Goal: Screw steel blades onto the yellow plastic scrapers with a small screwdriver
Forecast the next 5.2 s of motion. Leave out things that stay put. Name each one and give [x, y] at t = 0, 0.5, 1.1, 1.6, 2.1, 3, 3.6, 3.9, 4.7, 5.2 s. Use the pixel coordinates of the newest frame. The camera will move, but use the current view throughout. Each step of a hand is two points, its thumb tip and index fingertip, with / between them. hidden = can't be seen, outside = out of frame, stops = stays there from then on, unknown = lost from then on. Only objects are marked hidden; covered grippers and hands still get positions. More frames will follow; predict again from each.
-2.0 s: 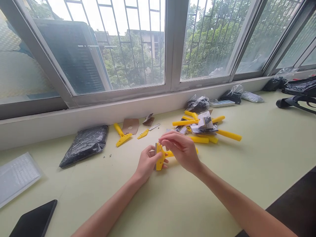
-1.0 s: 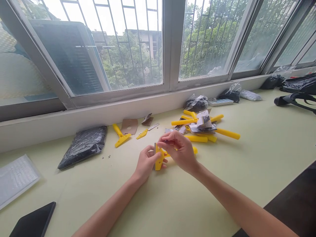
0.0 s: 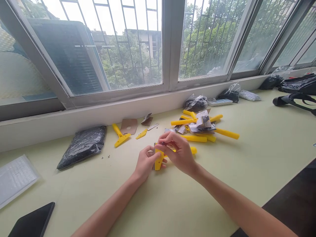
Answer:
yellow plastic scraper: [167, 153] [166, 154] [167, 153] [168, 153] [169, 152] [170, 151] [166, 150] [164, 149] [168, 147] [181, 159]
small screwdriver: [164, 144] [164, 144] [162, 144] [160, 144] [161, 144] [167, 143] [167, 130] [151, 126] [166, 124] [193, 154]
left hand: [164, 152]/[160, 151] [164, 152]/[160, 150] [163, 150]/[158, 151] [163, 151]/[159, 151] [163, 152]/[157, 153] [163, 152]/[158, 152] [159, 147]/[153, 150] [159, 145]/[154, 149] [164, 152]/[158, 154] [166, 167]/[172, 165]
right hand: [157, 147]/[164, 147] [158, 145]/[156, 145] [162, 145]/[154, 142] [155, 147]/[162, 148] [155, 146]/[165, 150] [159, 142]/[166, 145] [170, 123]/[170, 128] [148, 121]/[148, 125] [168, 121]/[167, 124] [201, 151]/[196, 155]

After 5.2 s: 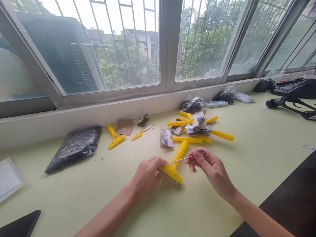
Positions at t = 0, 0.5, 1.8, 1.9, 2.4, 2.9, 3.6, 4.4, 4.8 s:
yellow plastic scraper: [177, 161] [176, 161] [170, 150] [166, 147] [164, 155] [164, 157] stops
small screwdriver: [189, 157] [184, 160] [204, 152] [201, 147] [159, 124] [158, 125] [166, 148] [166, 152] [165, 152]
left hand: [161, 170]/[167, 168] [162, 172]/[168, 168] [163, 162]/[156, 167] [159, 154]/[153, 161] [154, 155]/[154, 158] [153, 160]/[152, 164] [152, 163]/[151, 165] stops
right hand: [196, 154]/[191, 158] [188, 156]/[186, 162] [212, 150]/[207, 153] [208, 146]/[203, 148] [157, 118]/[158, 123] [156, 122]/[157, 125] [169, 144]/[169, 146] [168, 147]/[168, 152] [168, 147]/[168, 152]

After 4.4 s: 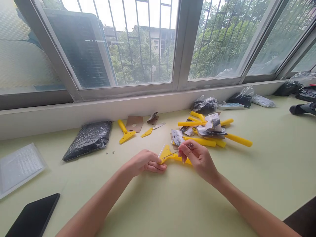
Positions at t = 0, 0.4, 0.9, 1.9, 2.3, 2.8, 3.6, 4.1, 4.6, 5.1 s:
small screwdriver: [179, 151] [179, 151] [179, 150] [178, 151] [173, 148] [167, 148] [169, 147] stops
right hand: [182, 147]/[182, 151] [182, 147]/[181, 151] [181, 146]/[180, 151] [180, 147]/[179, 152] [172, 145]/[172, 149] [169, 141]/[165, 145] [171, 141]/[165, 141] [167, 146]/[166, 147] [167, 149]/[174, 147] [168, 148]/[170, 145]

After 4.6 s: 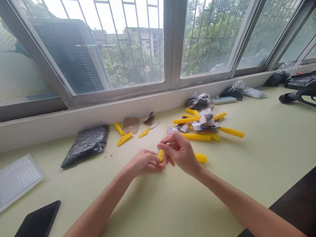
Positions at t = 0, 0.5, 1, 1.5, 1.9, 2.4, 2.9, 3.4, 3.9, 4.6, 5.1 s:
yellow plastic scraper: [172, 157] [171, 157] [171, 157] [173, 159] [174, 159] [173, 158] [173, 158] [173, 158] [174, 153] [179, 147] [188, 161]
small screwdriver: [163, 147] [164, 148] [163, 148] [164, 148] [164, 147] [164, 146] [163, 146] [164, 145] [167, 145] [194, 128] [180, 138]
left hand: [163, 162]/[159, 161] [160, 162]/[160, 162] [160, 162]/[161, 162] [162, 161]/[160, 162] [164, 160]/[159, 161] [162, 160]/[160, 162] [164, 160]/[161, 162] [162, 159]/[162, 161] [161, 157]/[160, 161] [164, 156]/[171, 146] [170, 161]/[179, 155]
right hand: [161, 147]/[168, 145] [162, 146]/[164, 143] [163, 146]/[158, 142] [159, 148]/[163, 147] [157, 147]/[166, 149] [158, 145]/[167, 150] [157, 145]/[167, 151] [157, 144]/[169, 150] [162, 142]/[163, 143] [190, 122]/[188, 128] [171, 141]/[171, 139]

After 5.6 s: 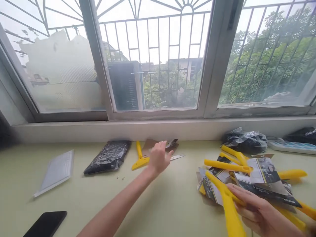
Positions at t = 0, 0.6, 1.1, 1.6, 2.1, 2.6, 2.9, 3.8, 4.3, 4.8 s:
yellow plastic scraper: [212, 215] [206, 178] [185, 200] [191, 201] stops
small screwdriver: [225, 209] [253, 236] outside [252, 215] [208, 205] hidden hidden [162, 164] [162, 161] [165, 163]
yellow plastic scraper: [140, 157] [140, 157] [140, 157] [140, 157] [140, 157] [140, 157] [138, 157] [128, 235] outside outside
printed cardboard sleeve: [171, 145] [171, 170] [213, 196] [205, 182] stops
left hand: [172, 154]/[170, 147] [168, 168]/[170, 160] [208, 222]/[220, 202] [149, 176]/[149, 178] [117, 179]/[120, 186] [114, 179]/[117, 184] [113, 178]/[118, 181] [145, 196]/[146, 195] [148, 201]/[148, 199] [149, 199]/[149, 204]

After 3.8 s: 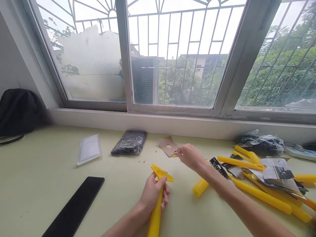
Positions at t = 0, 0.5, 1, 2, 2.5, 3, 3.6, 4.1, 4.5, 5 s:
small screwdriver: [179, 153] [176, 152] [181, 153] [193, 156] [208, 195] [202, 196] [199, 201] [202, 195] [200, 201] [207, 198]
yellow plastic scraper: [158, 197] [157, 201] [159, 202] [161, 203] [184, 222] [186, 229] [185, 231] [188, 229] [192, 235] [194, 205]
steel blade: [192, 150] [192, 150] [186, 151] [182, 157] [187, 195] [186, 198] [183, 199] [182, 195] [184, 203] [179, 180]
left hand: [169, 174]/[167, 175] [170, 179]/[167, 178] [171, 177]/[169, 182] [175, 181]/[172, 185] [191, 203]/[189, 206] [193, 207]/[193, 210] [183, 198]/[190, 213] [180, 191]/[189, 206] [188, 205]/[189, 220] [177, 186]/[180, 189]
right hand: [175, 157]/[179, 163] [181, 157]/[180, 160] [188, 149]/[185, 150] [182, 158]/[181, 160] [189, 192]/[189, 200] [186, 195]/[188, 203] [184, 199]/[188, 208] [189, 198]/[193, 210] [187, 201]/[191, 209] [188, 187]/[196, 201]

